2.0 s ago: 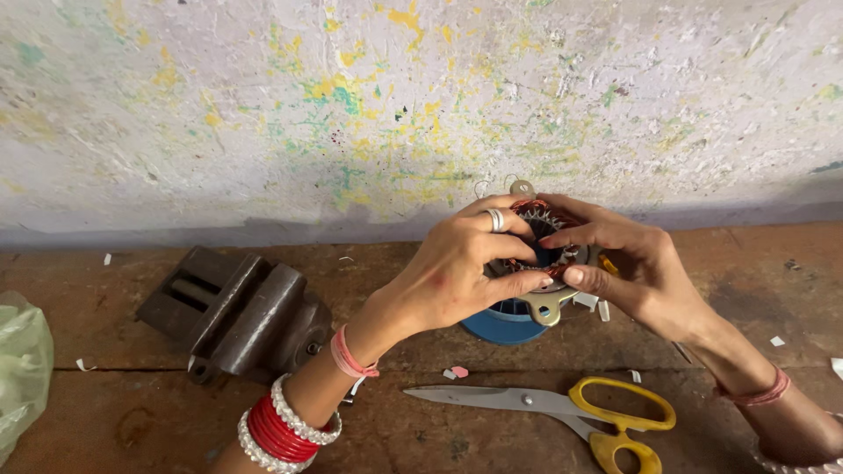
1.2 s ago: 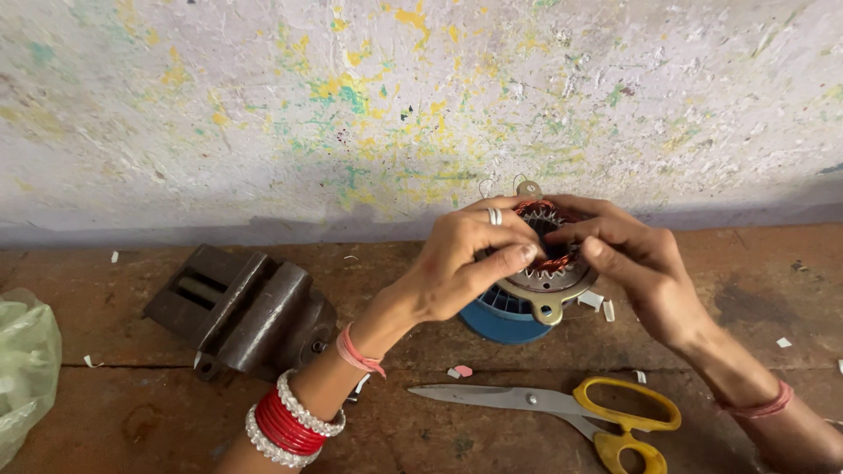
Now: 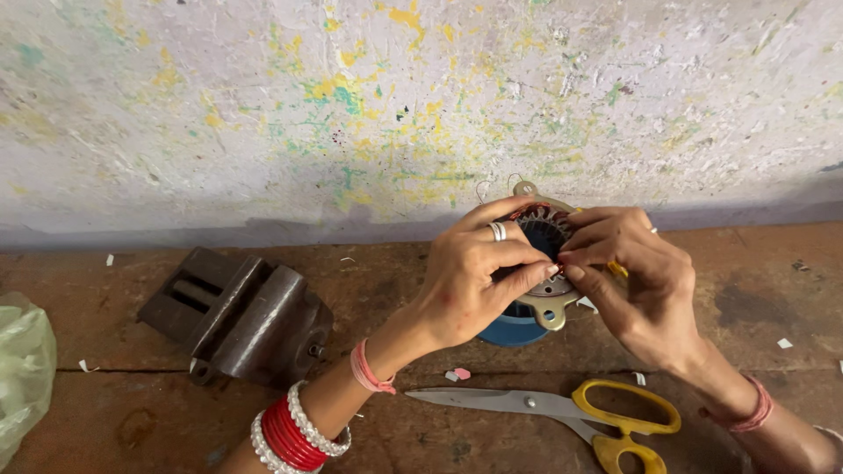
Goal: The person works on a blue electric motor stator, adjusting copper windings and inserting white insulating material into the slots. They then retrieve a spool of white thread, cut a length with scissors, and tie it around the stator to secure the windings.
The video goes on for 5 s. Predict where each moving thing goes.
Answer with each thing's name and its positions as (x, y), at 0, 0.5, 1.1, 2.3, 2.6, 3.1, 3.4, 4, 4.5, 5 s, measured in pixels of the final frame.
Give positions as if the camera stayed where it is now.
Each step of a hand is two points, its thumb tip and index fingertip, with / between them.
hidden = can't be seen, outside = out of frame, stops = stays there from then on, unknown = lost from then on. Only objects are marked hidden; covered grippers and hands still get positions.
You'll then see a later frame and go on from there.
metal motor stator with copper windings: (539, 253) (518, 247) (516, 249) (522, 250) (521, 249) (518, 249) (521, 249) (521, 250) (516, 248) (529, 253)
left hand: (551, 271)/(544, 264) (499, 259)/(510, 239) (512, 280)/(542, 208) (527, 283)/(520, 264) (533, 277)/(514, 264) (527, 258)/(511, 259) (520, 259)/(514, 252) (530, 275)/(528, 264) (490, 294)/(506, 180) (521, 297)/(514, 221)
right hand: (566, 271)/(569, 264) (595, 248)/(572, 229) (577, 265)/(569, 235) (554, 283)/(530, 245) (548, 275)/(534, 249) (534, 258)/(535, 245) (543, 256)/(542, 246) (557, 264)/(537, 238) (592, 234)/(575, 177) (545, 278)/(563, 189)

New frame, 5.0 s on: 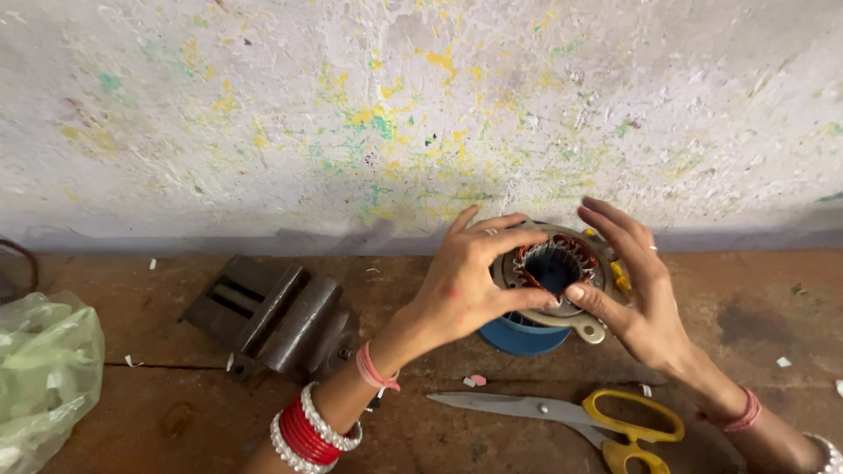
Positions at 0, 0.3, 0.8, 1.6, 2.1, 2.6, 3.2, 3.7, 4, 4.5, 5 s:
left hand: (544, 309)/(538, 240) (543, 288)/(538, 215) (541, 241)/(540, 234) (541, 292)/(547, 270) (540, 303)/(541, 289) (541, 298)/(540, 289) (563, 303)/(559, 291) (564, 295)/(560, 285) (571, 294)/(568, 277) (578, 294)/(570, 275) (574, 294)/(569, 285)
right hand: (567, 293)/(584, 214) (581, 288)/(579, 227) (578, 285)/(575, 220) (586, 300)/(581, 254) (557, 308)/(557, 257) (563, 309)/(560, 278) (586, 289)/(575, 274) (612, 258)/(586, 245) (598, 267)/(572, 233) (595, 270)/(569, 236) (606, 265)/(571, 239)

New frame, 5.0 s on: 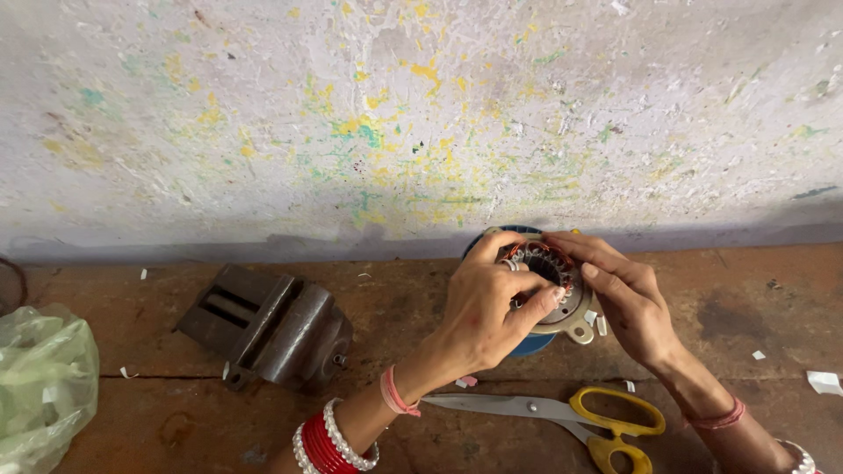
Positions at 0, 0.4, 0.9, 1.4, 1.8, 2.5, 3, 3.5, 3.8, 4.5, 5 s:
metal motor stator with copper windings: (540, 280) (533, 272) (535, 273) (525, 245) (516, 264) stops
left hand: (558, 297)/(554, 288) (545, 293)/(538, 271) (537, 344)/(505, 214) (514, 301)/(500, 201) (478, 298)/(493, 205) (531, 289)/(525, 274) (523, 286)/(523, 274) (526, 279)/(524, 277) (526, 279)/(525, 269) (540, 275)/(536, 265) (576, 304)/(539, 266)
right hand: (589, 269)/(555, 243) (597, 277)/(577, 242) (607, 252)/(593, 234) (618, 260)/(599, 235) (596, 295)/(577, 267) (554, 280)/(534, 260) (551, 284)/(524, 259) (540, 276)/(535, 270) (566, 254)/(538, 238) (536, 253)/(520, 212) (558, 222)/(525, 212)

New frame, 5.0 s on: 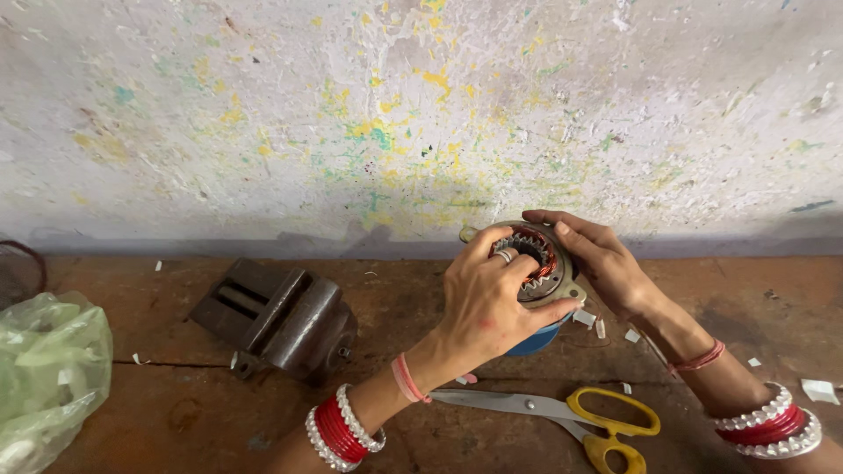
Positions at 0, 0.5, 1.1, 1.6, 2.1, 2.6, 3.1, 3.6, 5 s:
left hand: (575, 304)/(540, 268) (516, 320)/(476, 218) (473, 279)/(477, 221) (536, 296)/(532, 277) (539, 284)/(531, 282) (534, 280)/(529, 279) (555, 301)/(541, 272) (548, 285)/(545, 257) (532, 288)/(517, 207)
right hand: (559, 226)/(528, 216) (558, 222)/(540, 215) (577, 243)/(551, 225) (558, 298)/(537, 272) (549, 290)/(541, 277) (551, 287)/(549, 277) (544, 263)/(526, 217) (574, 221)/(539, 215) (540, 309)/(525, 217)

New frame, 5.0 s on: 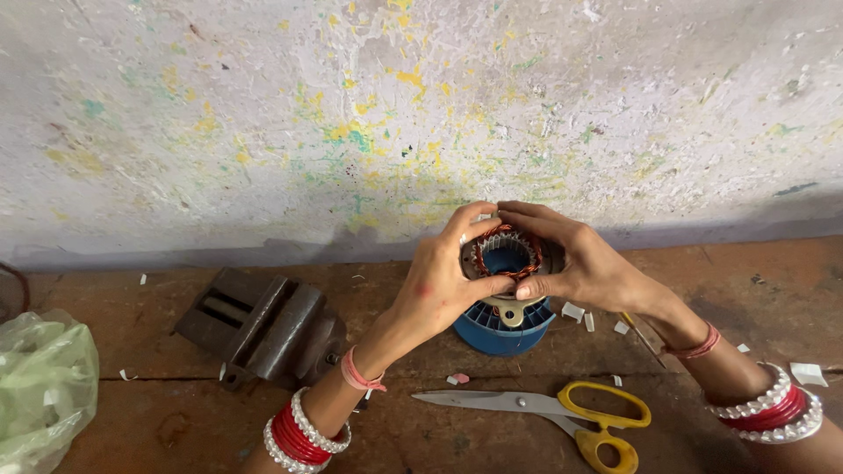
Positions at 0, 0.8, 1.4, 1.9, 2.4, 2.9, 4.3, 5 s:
pale green plastic bag: (41, 387) (41, 387) (41, 387) (41, 387) (41, 387) (41, 387) (237, 195) (422, 332)
left hand: (512, 284)/(494, 205) (509, 283)/(484, 202) (512, 278)/(505, 230) (494, 274)/(501, 251) (484, 255)/(491, 242) (402, 240)/(395, 204) (151, 321)/(174, 273) (392, 320)/(377, 290)
right hand: (520, 305)/(504, 214) (517, 301)/(495, 225) (519, 295)/(500, 234) (518, 292)/(502, 228) (519, 291)/(504, 210) (518, 290)/(499, 223) (514, 290)/(497, 226) (514, 255)/(507, 214)

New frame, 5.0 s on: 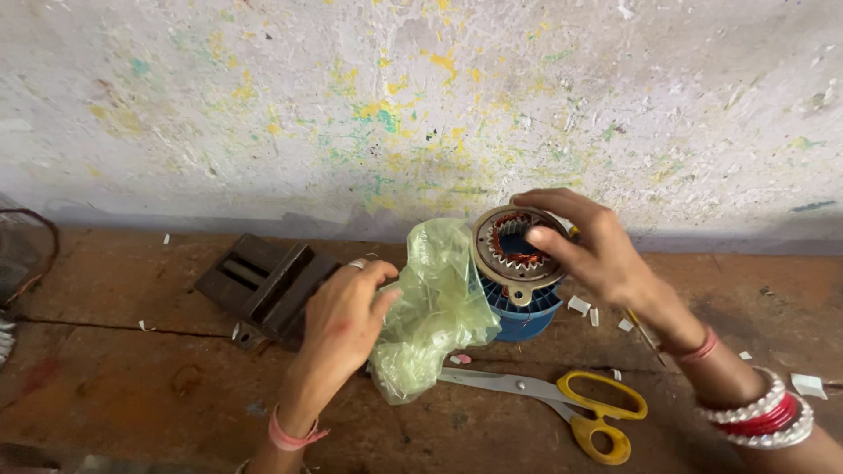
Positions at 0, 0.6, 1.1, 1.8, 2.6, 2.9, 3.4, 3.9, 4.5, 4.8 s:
pale green plastic bag: (432, 309) (423, 279) (431, 287) (430, 292) (428, 302) (441, 311) (413, 300) (80, 345) (109, 341) (109, 341)
spool of white thread: hidden hidden hidden hidden (446, 301) (520, 238) (542, 197) (555, 190) (550, 203) (565, 198)
left hand: (404, 296)/(391, 267) (398, 279)/(393, 252) (380, 292)/(406, 280) (408, 289)/(400, 266) (386, 299)/(393, 285) (443, 328)/(408, 291) (393, 302)/(394, 307) (48, 357)/(50, 354) (380, 229)/(368, 180) (541, 227)/(545, 157)
right hand: (529, 239)/(524, 200) (460, 351)/(432, 322) (487, 363)/(446, 341) (467, 348)/(433, 313) (474, 313)/(470, 285) (543, 230)/(540, 223) (576, 200)/(577, 191) (586, 191)/(586, 188) (581, 195)/(556, 194) (603, 181)/(582, 180)

